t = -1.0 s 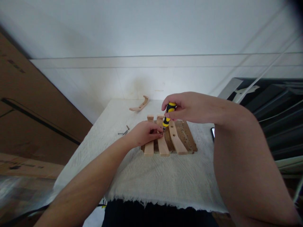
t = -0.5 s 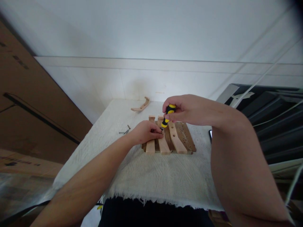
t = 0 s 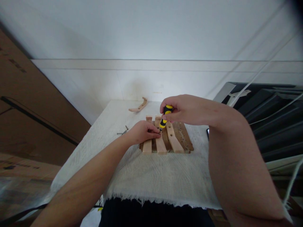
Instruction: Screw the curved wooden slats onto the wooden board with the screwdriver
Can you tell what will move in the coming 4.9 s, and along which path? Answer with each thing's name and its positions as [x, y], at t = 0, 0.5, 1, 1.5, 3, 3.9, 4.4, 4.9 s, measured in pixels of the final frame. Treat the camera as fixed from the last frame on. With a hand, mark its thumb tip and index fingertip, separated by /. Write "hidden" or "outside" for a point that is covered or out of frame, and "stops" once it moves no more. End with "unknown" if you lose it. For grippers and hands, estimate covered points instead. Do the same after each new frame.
right hand: [164, 118]/[163, 117] [162, 116]/[162, 117] [163, 116]/[159, 117] [160, 116]/[155, 116] [164, 112]/[158, 114] [154, 112]/[159, 112] [160, 113]/[164, 113] [158, 114]/[161, 113]

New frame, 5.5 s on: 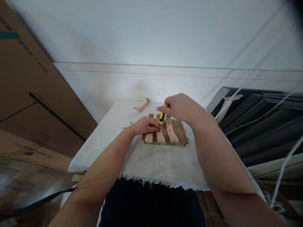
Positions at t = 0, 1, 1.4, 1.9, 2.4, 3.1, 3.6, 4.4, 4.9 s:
right hand: [159, 107]/[166, 110] [156, 106]/[163, 109] [157, 111]/[150, 111] [158, 111]/[155, 112] [156, 113]/[152, 106] [160, 112]/[165, 115] [161, 111]/[164, 114] [154, 113]/[152, 107] [155, 110]/[160, 113]

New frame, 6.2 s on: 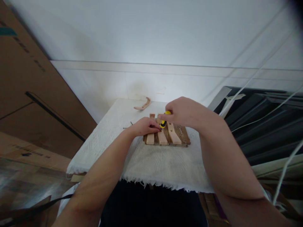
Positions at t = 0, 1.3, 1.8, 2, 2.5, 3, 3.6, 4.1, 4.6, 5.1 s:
yellow and black screwdriver: [164, 120] [164, 121] [165, 120] [167, 121] [166, 122] [166, 119] [165, 122] [165, 119] [166, 107] [153, 107]
left hand: [158, 132]/[161, 132] [158, 131]/[162, 131] [158, 131]/[162, 131] [158, 131]/[162, 131] [158, 131]/[162, 131] [158, 131]/[162, 131] [158, 131]/[161, 132] [158, 127]/[161, 128] [149, 112]/[151, 112] [130, 105]/[132, 104]
right hand: [159, 115]/[167, 116] [160, 116]/[158, 115] [160, 120]/[160, 114] [162, 119]/[173, 118] [166, 115]/[171, 117] [167, 117]/[172, 118] [165, 118]/[172, 120] [165, 112]/[173, 115] [171, 100]/[171, 102] [160, 102]/[156, 101]

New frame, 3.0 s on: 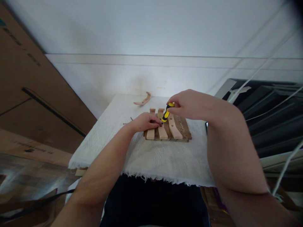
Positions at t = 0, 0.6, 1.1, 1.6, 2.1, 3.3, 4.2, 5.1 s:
yellow and black screwdriver: [167, 113] [166, 116] [166, 113] [166, 100] [152, 100] [140, 104] [137, 110] [146, 101]
left hand: [159, 126]/[162, 126] [158, 126]/[162, 127] [159, 122]/[161, 123] [149, 107]/[151, 106] [129, 100]/[132, 98] [137, 108]/[138, 109] [130, 123]/[132, 123] [130, 123]/[131, 123]
right hand: [168, 111]/[173, 112] [166, 112]/[173, 114] [166, 105]/[174, 109] [172, 93]/[172, 95] [160, 95]/[156, 94] [145, 97]/[140, 95] [142, 106]/[136, 103] [149, 99]/[148, 95]

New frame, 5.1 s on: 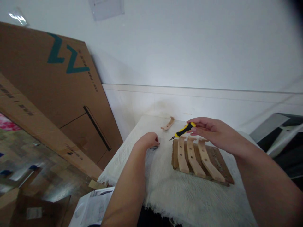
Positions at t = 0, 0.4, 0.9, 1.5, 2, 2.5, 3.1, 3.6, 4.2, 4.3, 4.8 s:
yellow and black screwdriver: [184, 131] [210, 129] [229, 141] [235, 141] [229, 140] [229, 143] [226, 144] [225, 140] [224, 145] [225, 148] [215, 149]
small metal screw: [157, 146] [159, 144] [168, 133] [210, 144] [207, 144] [207, 147] [205, 142] [205, 142] hidden hidden hidden
left hand: [157, 145]/[158, 145] [156, 147]/[158, 148] [169, 136]/[169, 136] [208, 148]/[205, 150] [206, 147]/[203, 151] [208, 149]/[205, 153] [204, 145]/[206, 149] [205, 144]/[207, 145] [204, 144]/[207, 144] [205, 147]/[207, 147] [203, 146]/[205, 148]
right hand: [190, 130]/[185, 125] [220, 127]/[215, 122] [251, 138]/[241, 135] [255, 139]/[246, 135] [247, 141]/[237, 135] [237, 147]/[224, 139] [212, 146]/[205, 139] [212, 144]/[205, 139] [220, 159]/[213, 156] [221, 164]/[215, 161] [206, 171]/[207, 160]

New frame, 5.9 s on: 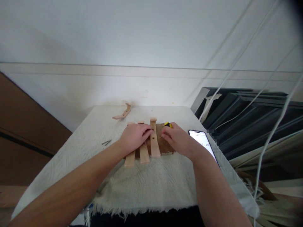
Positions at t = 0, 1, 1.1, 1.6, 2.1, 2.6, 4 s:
yellow and black screwdriver: [168, 125] [162, 129] [163, 129] [163, 129] [164, 130] [162, 130] [164, 126]
right hand: [163, 133]/[162, 136] [157, 137]/[156, 139] [158, 137]/[157, 140] [157, 137]/[158, 141] [158, 136]/[158, 140] [157, 138]/[158, 141] [160, 134]/[157, 135]

